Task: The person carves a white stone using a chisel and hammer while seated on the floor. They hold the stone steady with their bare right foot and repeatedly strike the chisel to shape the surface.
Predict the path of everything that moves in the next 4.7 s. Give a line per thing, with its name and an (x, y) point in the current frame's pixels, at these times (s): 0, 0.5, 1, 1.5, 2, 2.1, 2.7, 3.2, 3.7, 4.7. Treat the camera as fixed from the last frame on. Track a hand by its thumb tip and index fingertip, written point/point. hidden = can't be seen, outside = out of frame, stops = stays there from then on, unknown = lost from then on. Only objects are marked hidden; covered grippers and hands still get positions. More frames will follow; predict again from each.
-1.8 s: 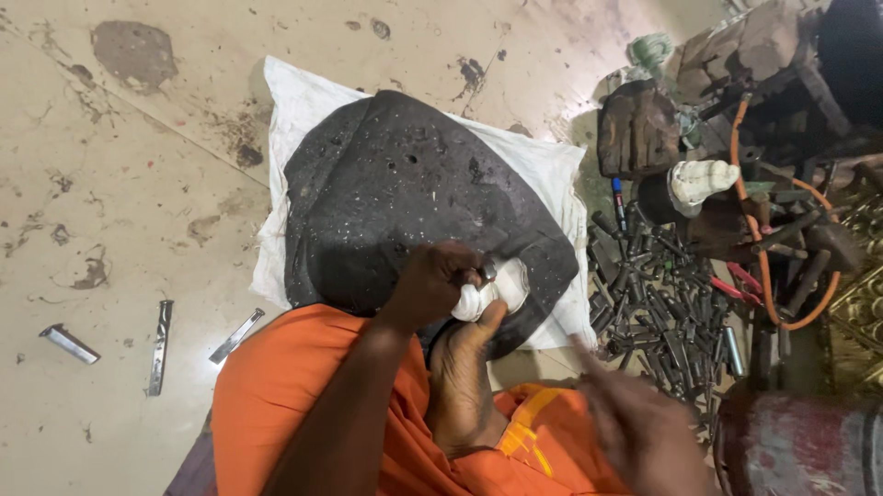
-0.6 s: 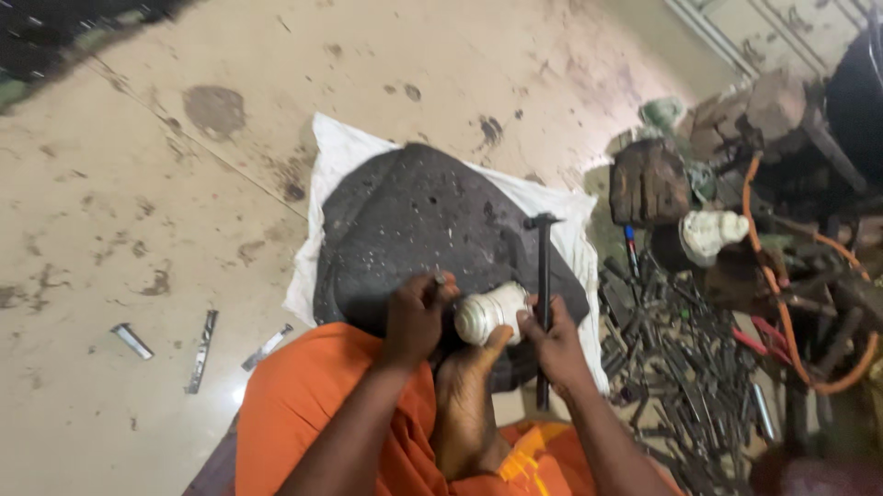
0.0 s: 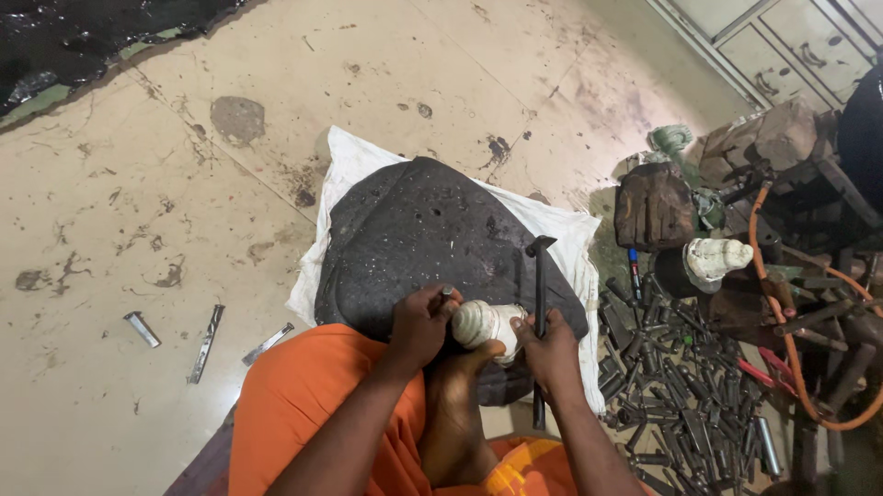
dark-handled hammer: (539, 303) (574, 292) (571, 305) (626, 262) (541, 309) (577, 285) (589, 268) (586, 302) (534, 326) (492, 289)
wide flat steel chisel: (443, 296) (450, 270) (480, 295) (483, 307) (474, 308) (470, 298) (467, 297) (477, 312) (473, 316) (445, 310)
left hand: (455, 303)/(459, 297) (463, 280)/(464, 271) (494, 300)/(488, 298) (487, 315)/(488, 302) (482, 316)/(484, 302) (476, 307)/(481, 295) (472, 303)/(478, 294) (475, 322)/(484, 305) (468, 326)/(479, 313) (459, 311)/(448, 311)
right hand: (516, 322)/(529, 328) (559, 328)/(563, 331) (592, 361)/(593, 315) (632, 346)/(638, 291) (600, 388)/(573, 321) (616, 366)/(606, 306) (622, 358)/(621, 299) (609, 372)/(613, 317) (583, 393)/(575, 349) (504, 317)/(507, 316)

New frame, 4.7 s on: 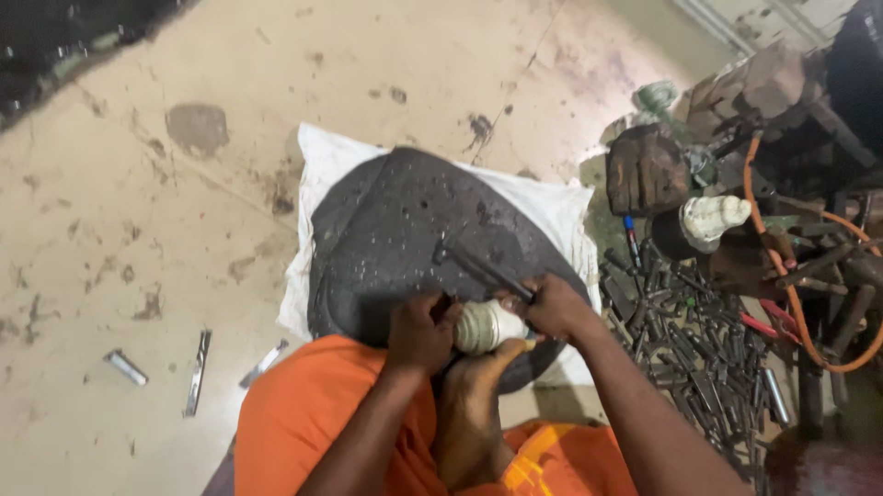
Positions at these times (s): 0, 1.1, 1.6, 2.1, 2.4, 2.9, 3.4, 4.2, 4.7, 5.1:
dark-handled hammer: (490, 274) (513, 286) (506, 270) (601, 189) (586, 227) (550, 272) (671, 229) (637, 278) (567, 373) (570, 369)
wide flat steel chisel: (444, 303) (472, 285) (472, 287) (476, 289) (478, 288) (470, 285) (480, 291) (423, 259) hidden hidden
left hand: (459, 303)/(447, 304) (490, 292)/(483, 296) (489, 293)/(474, 303) (487, 297)/(473, 306) (488, 300)/(474, 303) (486, 290)/(467, 301) (491, 304)/(479, 301) (445, 254)/(429, 269) (127, 383)/(110, 376) (300, 326)/(276, 279)
right hand: (505, 302)/(508, 300) (595, 342)/(592, 294) (606, 331)/(598, 282) (668, 294)/(672, 234) (661, 333)/(666, 276) (624, 362)/(626, 304) (693, 352)/(694, 303) (664, 354)/(670, 320) (572, 392)/(582, 369) (672, 417)/(670, 404)

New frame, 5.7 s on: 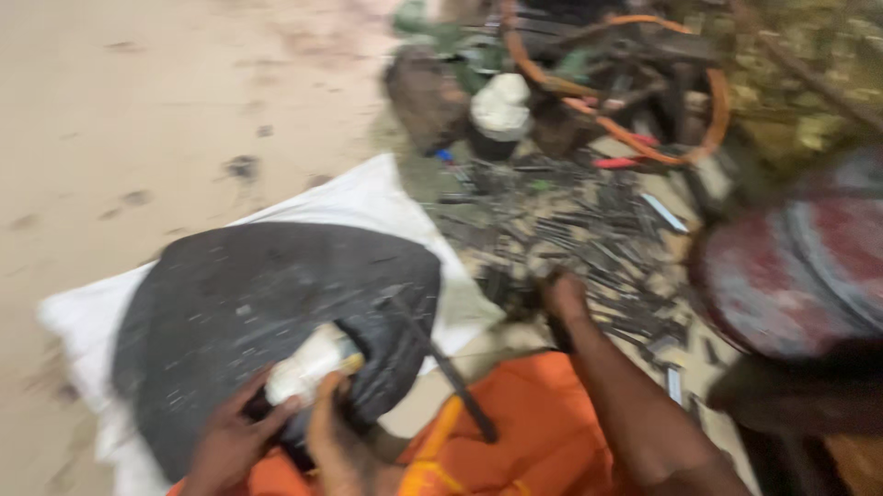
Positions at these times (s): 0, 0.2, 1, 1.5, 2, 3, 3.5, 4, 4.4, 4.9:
white carved stone: (310, 364) (311, 368) (301, 376) (304, 375) (294, 380) (290, 372) stops
metal divider compass: hidden hidden (368, 374) (350, 378) (359, 383) (361, 379) (358, 379) (359, 382) (358, 383) (352, 376)
left hand: (301, 392)/(285, 357) (334, 396)/(302, 350) (362, 391)/(316, 345) (362, 389)/(318, 342) (356, 392)/(309, 344) (343, 388)/(303, 343) (341, 388)/(305, 344) (338, 389)/(303, 344) (343, 389)/(298, 334) (346, 390)/(301, 334)
right hand: (527, 279)/(544, 274) (531, 288)/(557, 286) (429, 409)/(399, 379) (401, 408)/(365, 383) (401, 423)/(364, 394) (404, 422)/(367, 386) (404, 420)/(375, 390) (401, 425)/(368, 393) (401, 424)/(373, 393) (397, 413)/(363, 387)

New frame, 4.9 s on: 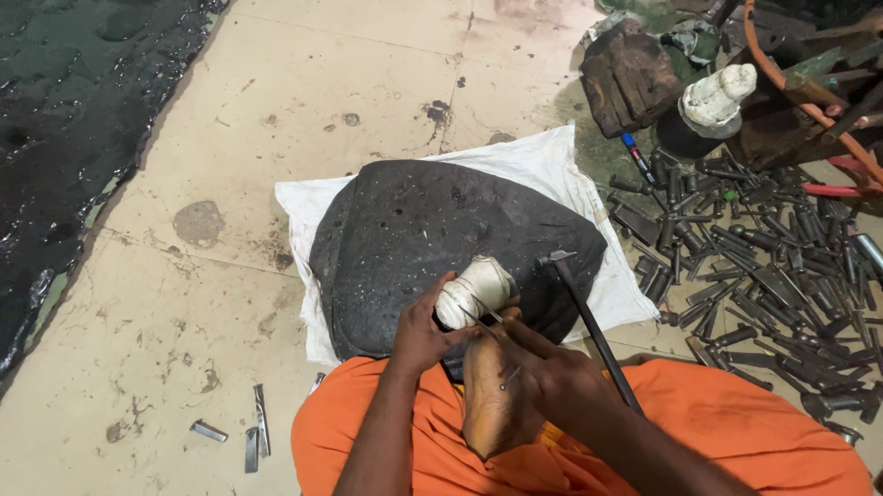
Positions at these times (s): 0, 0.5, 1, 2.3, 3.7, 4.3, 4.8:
metal divider compass: (491, 322) (490, 327) (491, 323) (498, 331) (603, 330) stops
left hand: (481, 333)/(452, 272) (475, 325)/(446, 274) (479, 323)/(449, 274) (486, 329)/(457, 275) (488, 342)/(462, 278) (488, 341)/(461, 270) (346, 347)/(334, 339)
right hand: (526, 370)/(501, 335) (531, 382)/(503, 344) (534, 372)/(506, 341) (521, 388)/(505, 343) (619, 333)/(612, 316) (624, 328)/(618, 314) (599, 297)/(610, 281)

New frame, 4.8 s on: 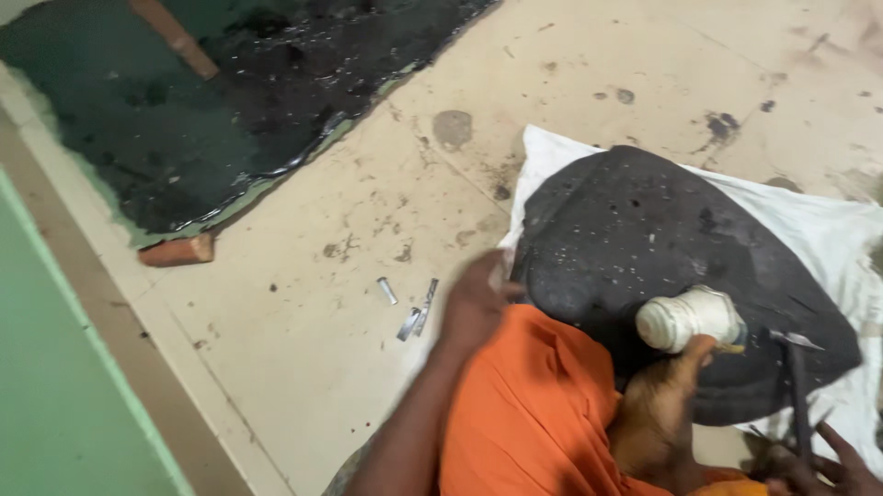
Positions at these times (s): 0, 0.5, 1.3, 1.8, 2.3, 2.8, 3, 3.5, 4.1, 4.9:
dark-handled hammer: (799, 402) (864, 441) (791, 484) (772, 447) outside (751, 310) (730, 291) (648, 253) (769, 217) (841, 243)
narrow steel chisel: (582, 287) (582, 287) (582, 287) (597, 257) (612, 228) (637, 264) (631, 263) (627, 263) (632, 264) (654, 262)
left hand: (509, 292)/(505, 279) (450, 375)/(464, 338) (422, 252)/(425, 230) (480, 254)/(477, 247) (600, 259)/(600, 244) (673, 300)/(681, 297) (667, 299)/(678, 299) (668, 297)/(680, 297) (669, 292)/(681, 297) (676, 304)/(679, 304)
right hand: (785, 409)/(806, 401) outside/(844, 471) outside/(781, 486) (752, 492)/(746, 476) outside outside outside (858, 446)/(827, 338) outside outside

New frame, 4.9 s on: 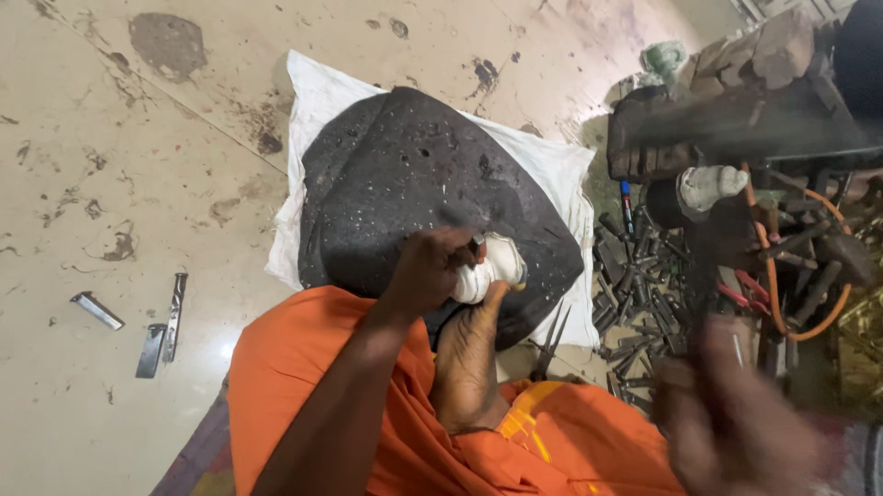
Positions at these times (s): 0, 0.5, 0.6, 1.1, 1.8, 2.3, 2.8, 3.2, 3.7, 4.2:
dark-handled hammer: (711, 234) (552, 290) (599, 274) (734, 306) (674, 344) (605, 327) (631, 322) (654, 284) (756, 307) (560, 304)
narrow steel chisel: (476, 242) (477, 245) (478, 244) (485, 252) (491, 263) (496, 268) (482, 239) (479, 243) (485, 250) (489, 261)
left hand: (470, 253)/(472, 252) (470, 259)/(475, 254) (472, 265)/(473, 257) (480, 266)/(477, 258) (498, 271)/(490, 261) (498, 278)/(499, 261) (471, 246)/(474, 241) (478, 255)/(473, 253) (479, 251)/(480, 250) (478, 264)/(487, 259)
right hand: (658, 376)/(662, 310) (605, 391)/(611, 335) (632, 388)/(646, 337) (646, 401)/(663, 360) (603, 430)/(625, 385) (589, 423)/(612, 390) (601, 394)/(626, 359) (649, 386)/(674, 336) (653, 364)/(660, 335) (578, 377)/(594, 333)

